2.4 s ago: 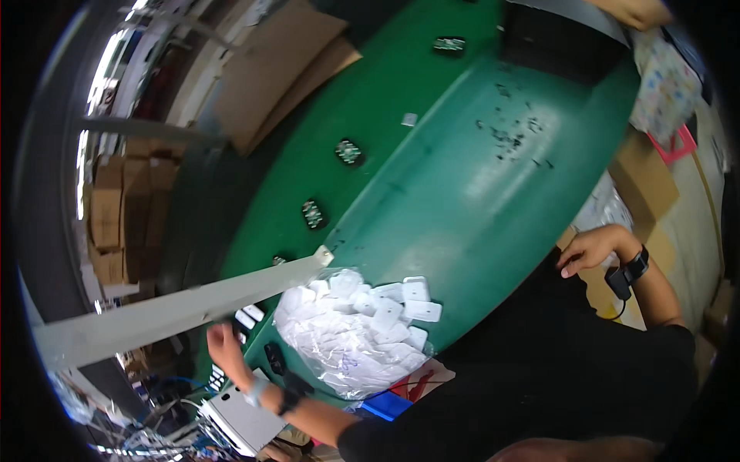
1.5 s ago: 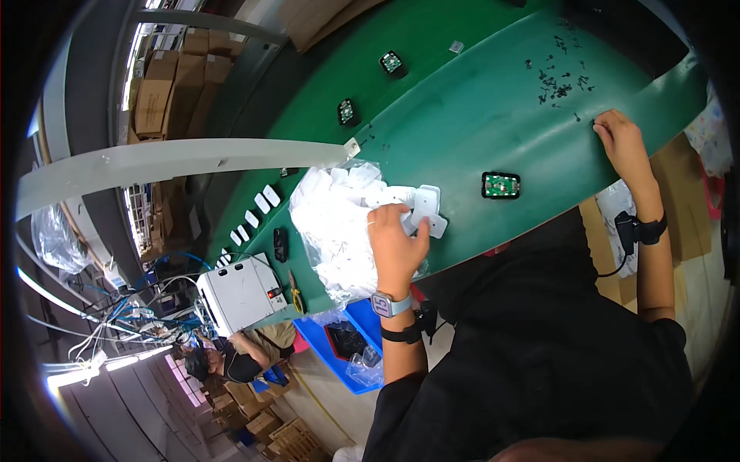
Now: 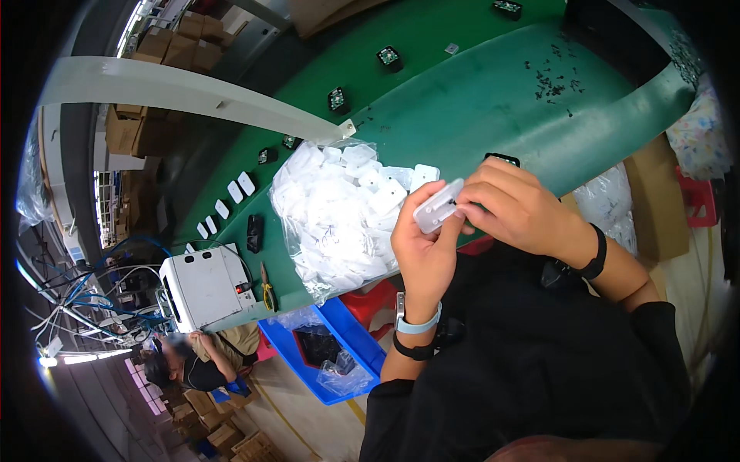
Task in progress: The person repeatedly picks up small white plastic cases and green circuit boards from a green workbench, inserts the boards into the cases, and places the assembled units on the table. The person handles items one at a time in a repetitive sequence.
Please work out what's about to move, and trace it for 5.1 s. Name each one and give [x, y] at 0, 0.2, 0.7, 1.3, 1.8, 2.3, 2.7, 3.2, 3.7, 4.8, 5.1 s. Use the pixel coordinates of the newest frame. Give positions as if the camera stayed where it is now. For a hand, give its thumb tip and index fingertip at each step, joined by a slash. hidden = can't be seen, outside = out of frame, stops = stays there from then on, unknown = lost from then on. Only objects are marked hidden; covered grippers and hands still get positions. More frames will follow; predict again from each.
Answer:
black case with green circuit board: [502, 159] [502, 159] [502, 159] [502, 159] [502, 159] [502, 159] [502, 159] [509, 168] [526, 198] [523, 220] [503, 197]
white plastic cover: [438, 206] [448, 193] [443, 191] [445, 194] [455, 201] [466, 198] [549, 137] [559, 164] [597, 197] [591, 217] [564, 211]
small black button piece: [449, 203] [456, 189] [453, 190] [460, 192] [465, 196] [471, 196] [552, 131] [560, 158] [598, 192] [592, 213] [564, 204]
left hand: [461, 210]/[443, 183] [462, 202]/[462, 186] [454, 199]/[453, 182] [451, 202]/[452, 184] [451, 199]/[457, 187] [453, 199]/[464, 184] [463, 189]/[451, 162] [496, 195]/[500, 175] [508, 236]/[512, 224] [505, 256]/[498, 248] [492, 237]/[436, 185]
right hand: [469, 212]/[473, 203] [476, 199]/[479, 191] [474, 201]/[482, 193] [477, 202]/[485, 194] [482, 195]/[482, 180] [483, 223]/[464, 170] [564, 147]/[532, 108] [575, 168]/[546, 134] [627, 228]/[569, 152] [619, 256]/[567, 173] [588, 230]/[536, 171]

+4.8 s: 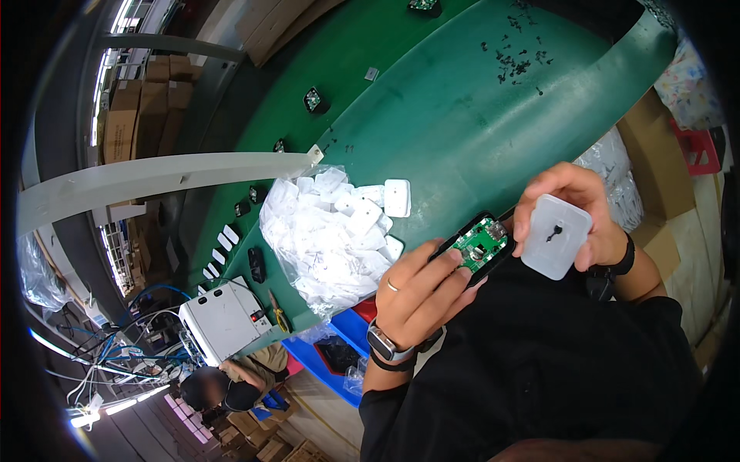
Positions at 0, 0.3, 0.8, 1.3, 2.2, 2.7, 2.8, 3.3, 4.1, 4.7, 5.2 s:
black case with green circuit board: [478, 246] [441, 236] [440, 216] [431, 237] [436, 242] [450, 226] [451, 221] [451, 206] [431, 210] [441, 201] [441, 200]
white plastic cover: [554, 237] [525, 228] [484, 199] [500, 201] [510, 217] [496, 220] [498, 219] [484, 211] [472, 232] [492, 201] [469, 192]
small black button piece: [555, 232] [524, 221] [485, 195] [500, 196] [510, 209] [497, 212] [499, 211] [485, 204] [475, 230] [492, 195] hidden
left hand: [473, 274]/[459, 273] [452, 262]/[383, 223] [422, 230]/[413, 186] [441, 222]/[439, 186] [450, 226]/[448, 193] [459, 237]/[441, 185] [459, 234]/[439, 184] [451, 212]/[444, 170] [440, 201]/[435, 170] [436, 204]/[436, 167] [460, 212]/[443, 174]
right hand: [590, 279]/[523, 187] [553, 249]/[492, 184] [493, 220]/[472, 161] [508, 218]/[486, 163] [522, 230]/[492, 173] [505, 232]/[485, 175] [508, 231]/[487, 171] [495, 228]/[479, 177] [485, 259]/[470, 205] [498, 217]/[490, 173] [480, 218]/[476, 178]

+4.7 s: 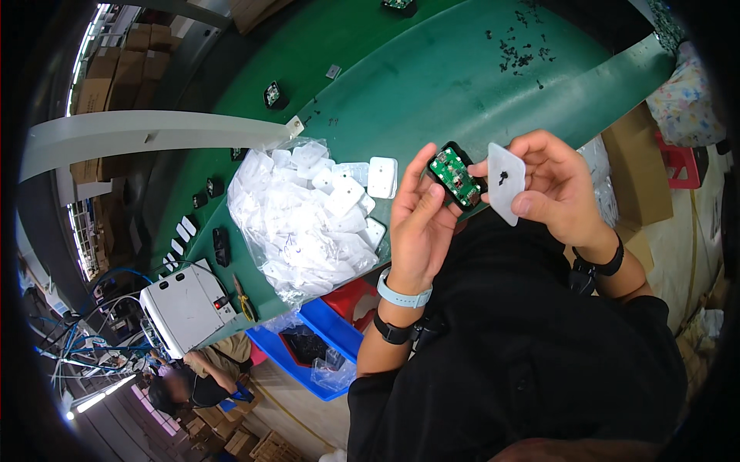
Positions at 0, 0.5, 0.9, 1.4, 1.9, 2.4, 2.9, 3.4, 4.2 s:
black case with green circuit board: [456, 177] [456, 176] [459, 180] [444, 166] hidden hidden hidden hidden hidden
white plastic cover: [505, 182] [480, 172] [482, 178] [472, 170] [330, 219] [195, 190] [203, 179] [203, 190] [203, 190]
black case with green circuit board: [215, 186] [215, 186] [215, 186] [215, 186] [215, 186] [212, 188] [209, 191] [207, 193] [301, 176]
left hand: [437, 184]/[434, 145] [462, 195]/[443, 153] [473, 201]/[447, 157] [457, 188]/[439, 146] [345, 206]/[333, 188] [210, 181]/[206, 183] [219, 174]/[213, 179] [209, 192]/[203, 193] [284, 184]/[279, 164]
right hand: [509, 201]/[502, 154] [485, 201]/[484, 159] [490, 208]/[487, 168] [478, 202]/[486, 169] [464, 192]/[457, 173] [493, 150]/[494, 143] [498, 153]/[498, 146] [497, 153]/[498, 146] [491, 156]/[493, 147]

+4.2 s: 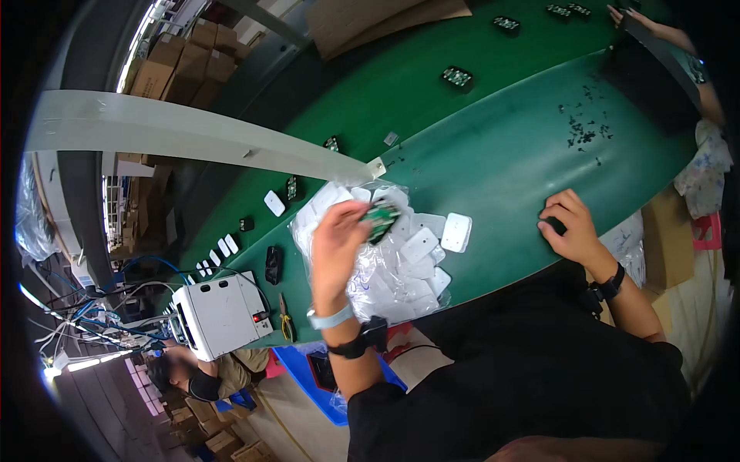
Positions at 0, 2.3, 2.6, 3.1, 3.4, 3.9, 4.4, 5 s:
black case with green circuit board: [379, 221] [497, 183] stops
white plastic cover: [457, 232] [457, 232] [457, 232] [450, 232] [453, 231] [450, 236] [516, 262] [513, 275]
left hand: [361, 226]/[360, 205] [462, 193]/[484, 174] [442, 248]/[432, 237] [454, 242]/[437, 227] [456, 242]/[439, 223] [442, 248]/[439, 231] [503, 267]/[518, 236] [510, 272]/[525, 266]
right hand: [546, 224]/[549, 217] [584, 162]/[585, 157] [597, 169]/[596, 164] [596, 162]/[596, 158] [597, 159]/[600, 158] [598, 159]/[601, 158] [536, 257]/[542, 254] [539, 277]/[542, 269]

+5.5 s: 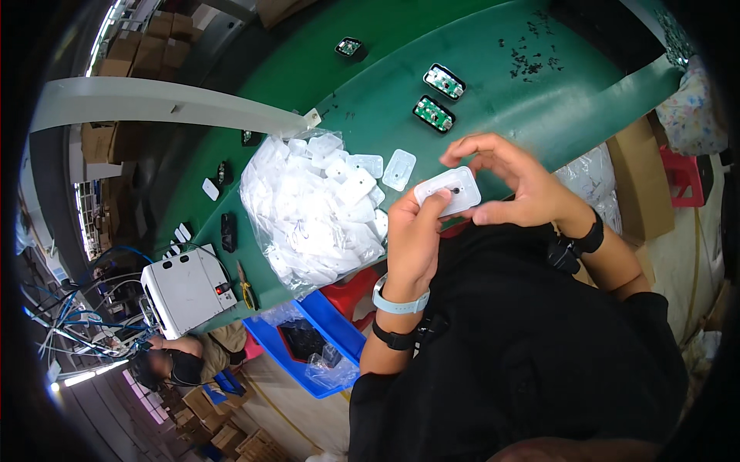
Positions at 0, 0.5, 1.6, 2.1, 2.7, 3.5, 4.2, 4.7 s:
black case with green circuit board: [434, 113] [434, 113] [442, 170] hidden hidden hidden hidden hidden
black case with green circuit board: [223, 173] [223, 173] [223, 173] [223, 173] [223, 173] [223, 173] [204, 191] [450, 146]
white plastic cover: [447, 192] [515, 130] [471, 159] [443, 172] [379, 49] [348, 47] stops
small black button piece: [454, 191] [515, 127] hidden hidden hidden hidden hidden hidden
left hand: [446, 187]/[460, 180] [420, 150]/[417, 123] [457, 190]/[438, 143] [445, 179]/[432, 146] [381, 180]/[368, 167] [228, 208]/[223, 207] [210, 199]/[208, 203] [456, 166]/[446, 152]
right hand: [473, 209]/[458, 160] [517, 150]/[496, 105] [481, 189]/[469, 154] [459, 188]/[454, 163] [388, 56]/[377, 39] [485, 72]/[486, 71] [567, 88]/[567, 84] [564, 73]/[562, 69]

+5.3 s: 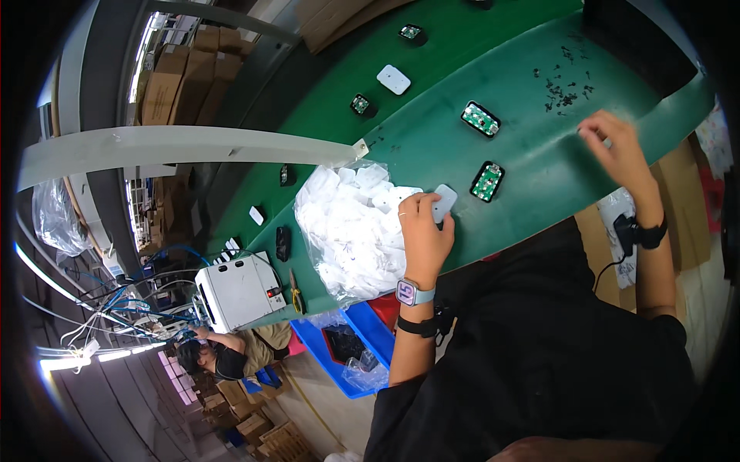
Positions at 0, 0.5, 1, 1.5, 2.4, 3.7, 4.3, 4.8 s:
black case with green circuit board: [487, 181] [487, 181] [487, 181] [487, 181] [487, 181] [487, 181] [483, 213] [471, 209]
white plastic cover: [443, 202] [435, 226] [449, 219] [452, 226] [446, 233] [541, 201] [507, 190] [488, 203]
small black button piece: hidden hidden [453, 226] [451, 232] [447, 243] [543, 195] [504, 191] hidden
left hand: [443, 216]/[435, 197] [444, 239]/[427, 217] [457, 240]/[450, 223] [454, 244]/[451, 223] [444, 249]/[445, 228] [493, 212]/[486, 203] [483, 226]/[467, 189] [482, 224]/[462, 187]
right hand: [585, 133]/[586, 129] [461, 239]/[461, 234] [467, 230]/[465, 226] [467, 236]/[469, 231] [459, 238]/[461, 232] [548, 217]/[530, 169] [514, 224]/[503, 175] [493, 234]/[488, 201]

